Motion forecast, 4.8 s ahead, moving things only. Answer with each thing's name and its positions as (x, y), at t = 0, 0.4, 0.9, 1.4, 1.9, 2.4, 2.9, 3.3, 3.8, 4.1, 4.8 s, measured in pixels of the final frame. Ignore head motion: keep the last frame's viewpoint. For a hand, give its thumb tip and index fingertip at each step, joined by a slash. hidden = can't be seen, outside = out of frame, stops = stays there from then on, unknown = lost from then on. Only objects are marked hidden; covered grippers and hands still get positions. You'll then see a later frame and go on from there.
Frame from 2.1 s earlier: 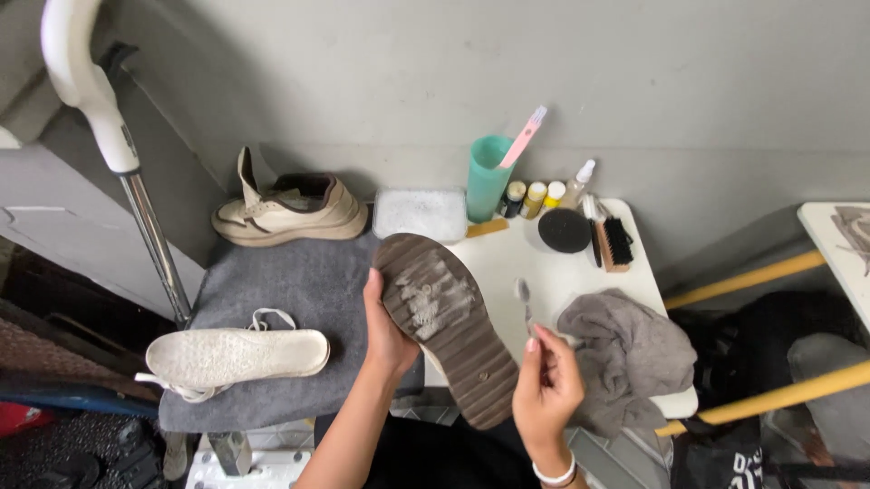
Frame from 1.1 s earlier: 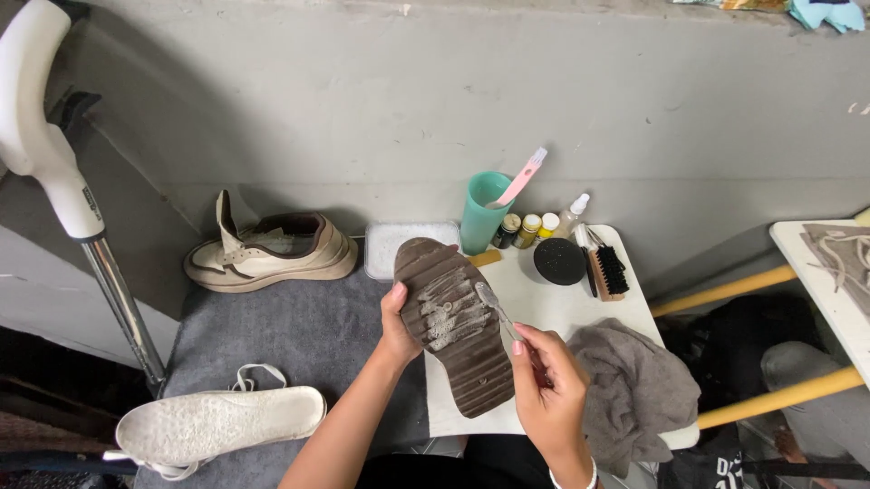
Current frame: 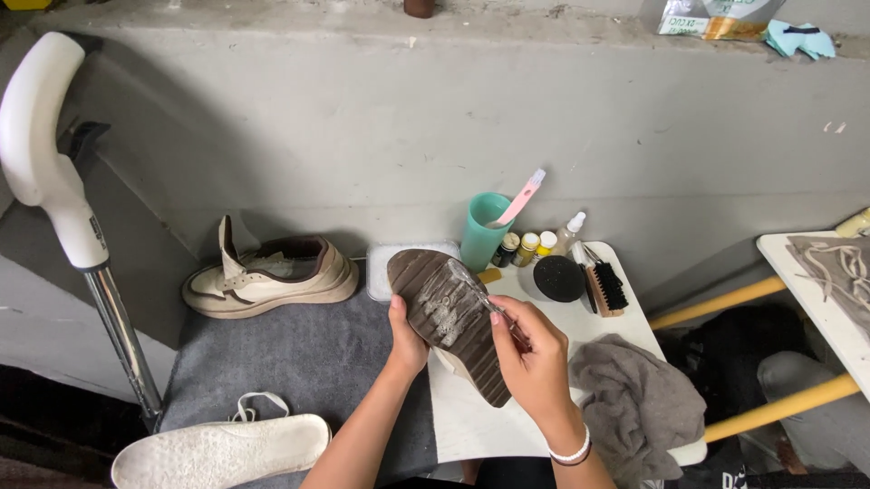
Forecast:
sneaker with dark brown ridged sole: (451, 319) (450, 321) (448, 348) (459, 424) (466, 346) (463, 330) stops
clear gray toothbrush: (489, 304) (476, 305) (493, 335) (517, 399) (507, 356) (492, 332) (463, 341) (488, 324) (478, 343) (471, 342) (488, 339)
left hand: (394, 298)/(427, 273) (402, 302)/(432, 274) (394, 333)/(413, 301) (403, 363)/(419, 321) (413, 311)/(446, 287) (404, 297)/(444, 273) (399, 299)/(439, 277) stops
right hand: (494, 321)/(486, 303) (485, 323)/(478, 305) (501, 351)/(493, 336) (526, 411)/(521, 397) (514, 375)/(508, 351) (491, 359)/(487, 356) (477, 359)/(475, 358) (485, 357)/(486, 360) (487, 364)/(482, 360) (488, 359)/(487, 363) (497, 360)/(495, 360)

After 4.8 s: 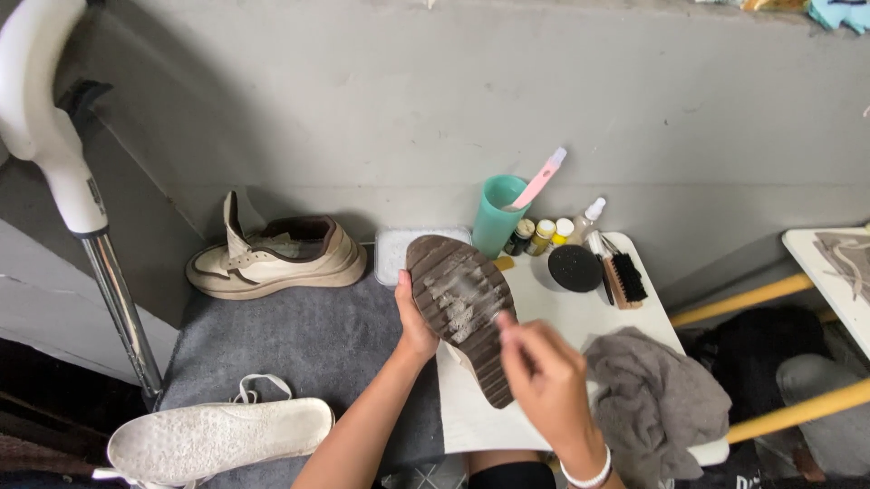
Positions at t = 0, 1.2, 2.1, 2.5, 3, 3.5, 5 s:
clear gray toothbrush: (496, 314) (500, 334) (509, 343) (509, 342) (514, 348) (507, 355) (517, 335)
right hand: (505, 337)/(502, 337) (509, 351)/(506, 355) (513, 366)/(507, 359) (515, 365)/(511, 360) (516, 374)/(510, 371) (519, 371)/(514, 372) (517, 363)/(513, 361)

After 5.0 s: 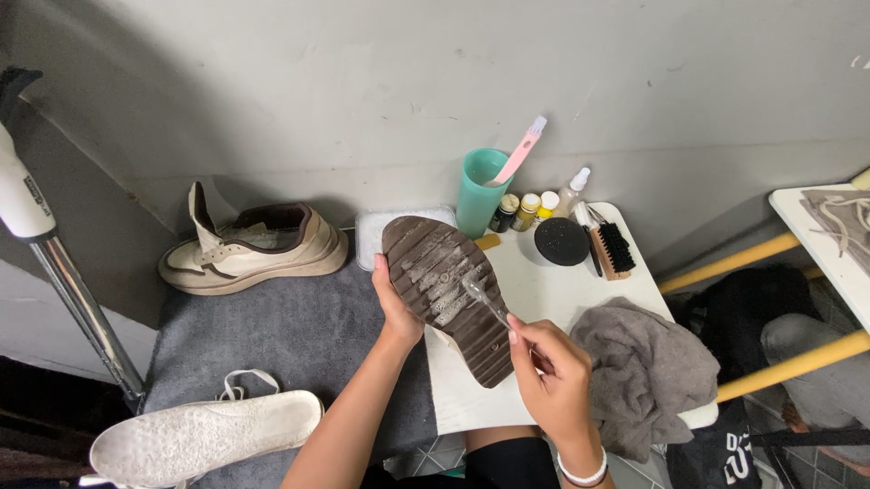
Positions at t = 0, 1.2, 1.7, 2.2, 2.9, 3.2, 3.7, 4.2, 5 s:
clear gray toothbrush: (503, 318) (491, 333) (489, 335) (504, 319) (482, 326) (500, 311) (484, 313) (487, 298) (478, 294)
right hand: (504, 345)/(499, 344) (500, 354)/(493, 349) (504, 349)/(500, 352) (505, 347)/(501, 351) (496, 341)/(491, 343) (500, 335)/(494, 332) (494, 331)/(490, 334) (496, 320)/(487, 316) (487, 314)/(481, 312)

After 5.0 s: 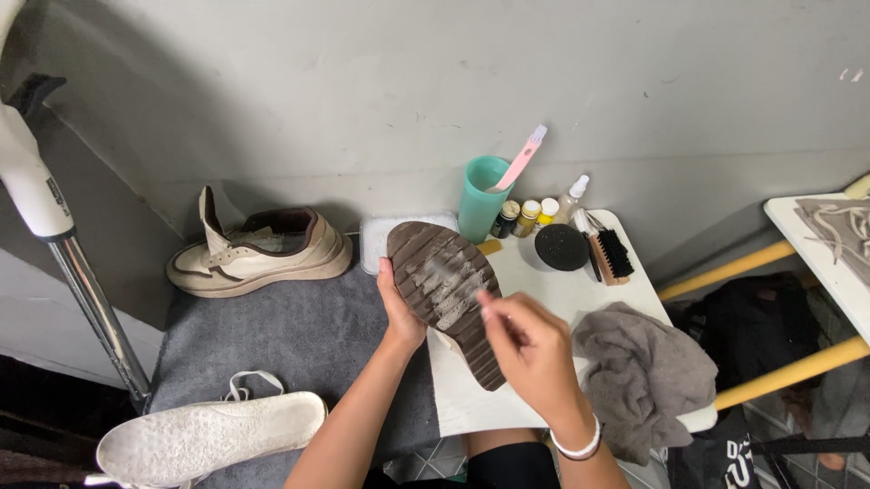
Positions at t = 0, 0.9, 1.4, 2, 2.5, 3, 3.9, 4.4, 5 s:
clear gray toothbrush: (480, 292) (483, 272) (482, 267) (482, 266) (472, 273) (452, 290) (451, 288) (460, 280) (441, 306)
right hand: (488, 311)/(483, 309) (483, 304)/(476, 298) (486, 292)/(479, 301) (491, 285)/(483, 291) (481, 296)/(478, 298) (466, 310)/(466, 313) (459, 311)/(460, 319) (465, 313)/(463, 313) (463, 318)/(461, 321)

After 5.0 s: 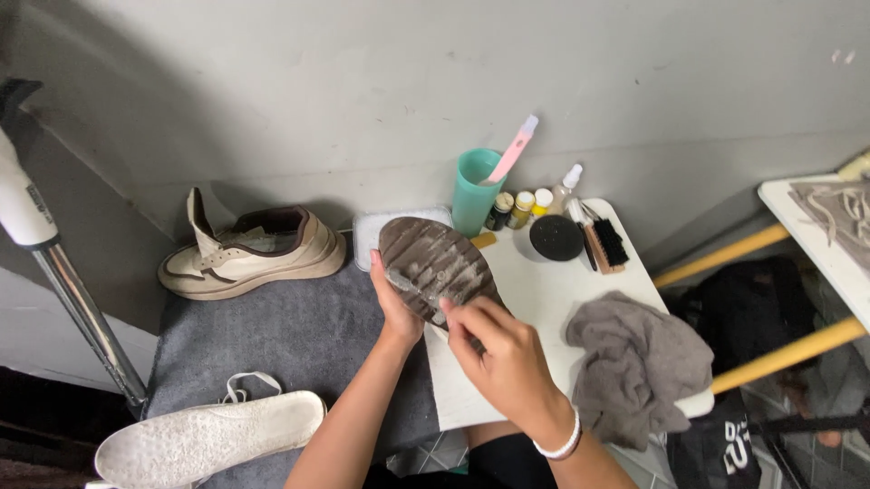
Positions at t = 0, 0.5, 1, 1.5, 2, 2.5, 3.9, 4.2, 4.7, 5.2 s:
clear gray toothbrush: (435, 302) (429, 293) (433, 290) (438, 292) (465, 285) (478, 269) (465, 297) (466, 293) (460, 297) (453, 312)
left hand: (372, 251)/(418, 229) (373, 251)/(415, 230) (373, 253)/(417, 231) (368, 262)/(412, 236) (365, 264)/(411, 242) (365, 267)/(408, 246) (368, 263)/(413, 243) stops
right hand: (457, 313)/(456, 316) (454, 305)/(453, 310) (456, 300)/(455, 307) (463, 302)/(465, 312) (484, 296)/(489, 303) (489, 288)/(491, 294) (475, 316)/(478, 326) (466, 325)/(468, 330) (460, 328)/(464, 333) (462, 332)/(463, 334)

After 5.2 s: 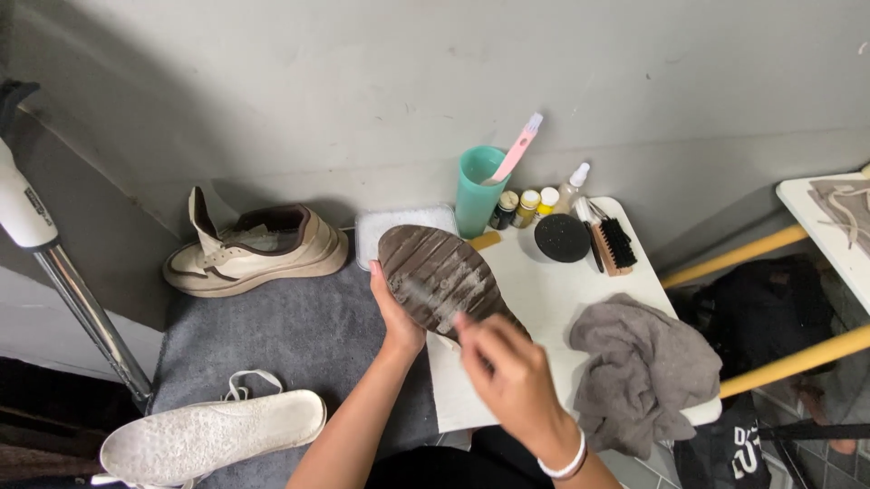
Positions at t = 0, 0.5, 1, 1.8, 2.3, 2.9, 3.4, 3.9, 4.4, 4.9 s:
sneaker with dark brown ridged sole: (446, 293) (445, 292) (445, 293) (441, 293) (442, 294) (443, 296) (443, 297) (454, 303) (463, 307) (464, 307)
clear gray toothbrush: (451, 316) (452, 327) (449, 331) (483, 293) (490, 284) (489, 286) (486, 293) (502, 242) (403, 212) (398, 216)
left hand: (371, 263)/(415, 240) (368, 261)/(414, 240) (366, 261)/(408, 238) (366, 261)/(401, 235) (367, 262)/(404, 237) (369, 263)/(410, 237) (370, 261)/(415, 239) (369, 269)/(410, 238) (389, 279)/(427, 250) (390, 277)/(434, 250)
right hand: (461, 337)/(461, 339) (464, 342)/(468, 348) (469, 342)/(470, 341) (496, 313)/(493, 316) (499, 303)/(497, 307) (493, 310)/(491, 314) (481, 320)/(484, 328) (505, 257)/(495, 256) (410, 209)/(405, 214) (405, 216)/(406, 219)

